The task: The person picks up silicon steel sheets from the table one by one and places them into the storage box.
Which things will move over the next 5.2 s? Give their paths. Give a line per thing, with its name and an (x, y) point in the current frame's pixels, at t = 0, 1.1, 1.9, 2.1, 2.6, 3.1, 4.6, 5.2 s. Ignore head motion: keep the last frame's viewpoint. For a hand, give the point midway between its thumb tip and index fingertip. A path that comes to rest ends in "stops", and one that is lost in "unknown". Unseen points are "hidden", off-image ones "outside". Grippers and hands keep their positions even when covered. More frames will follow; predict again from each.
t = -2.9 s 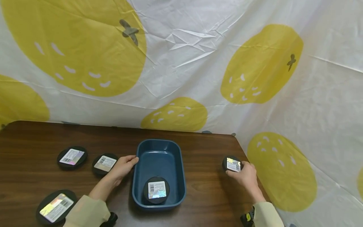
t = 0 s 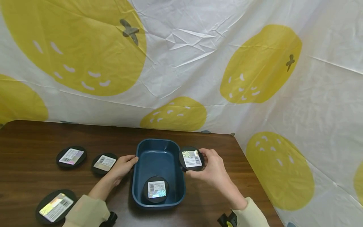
black round steel sheet with label: (192, 159) (172, 167) (159, 179) (157, 182) (155, 185) stops
right hand: (190, 158) (172, 165) (161, 176) (159, 178) (157, 181) (157, 182) (158, 178) (164, 171)

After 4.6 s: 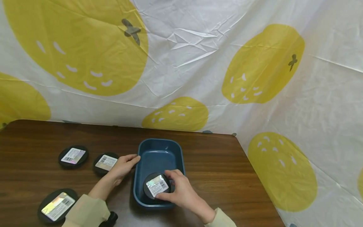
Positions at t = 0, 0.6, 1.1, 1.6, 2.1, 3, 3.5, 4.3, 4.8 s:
left hand: (140, 153) (138, 152) (136, 150) (132, 148) (129, 148) (122, 143) (115, 144) (112, 147) (112, 152)
right hand: (159, 178) (166, 171) (172, 167) (177, 163) (181, 163) (184, 168) stops

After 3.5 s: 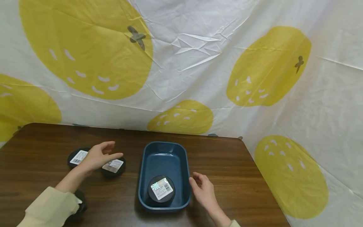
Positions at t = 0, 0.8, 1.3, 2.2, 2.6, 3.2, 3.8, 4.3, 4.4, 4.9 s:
black round steel sheet with label: (113, 166) (113, 166) (113, 166) (113, 166) (115, 165) (115, 167) (116, 164) (122, 156) (125, 155) (137, 148)
left hand: (121, 146) (118, 149) (118, 154) (118, 160) (117, 162) (117, 165) (118, 162) (124, 154) (126, 153) (138, 146)

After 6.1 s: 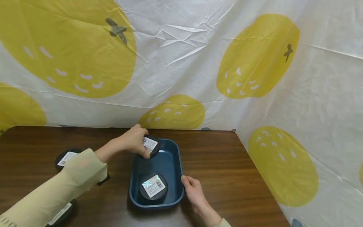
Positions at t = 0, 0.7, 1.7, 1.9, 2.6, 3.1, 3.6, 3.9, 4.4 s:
black round steel sheet with label: (147, 145) (154, 147) (159, 154) (158, 155) (158, 157) (156, 161) stops
left hand: (148, 143) (155, 145) (159, 153) (159, 154) (158, 157) (157, 160) stops

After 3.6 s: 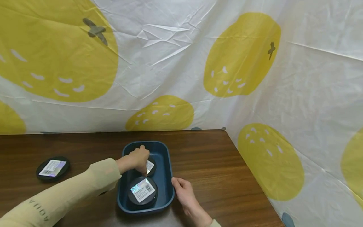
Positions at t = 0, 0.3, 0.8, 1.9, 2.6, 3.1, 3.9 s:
left hand: (146, 164) (146, 165) (146, 165) (141, 155) (128, 158) (112, 163) (89, 177)

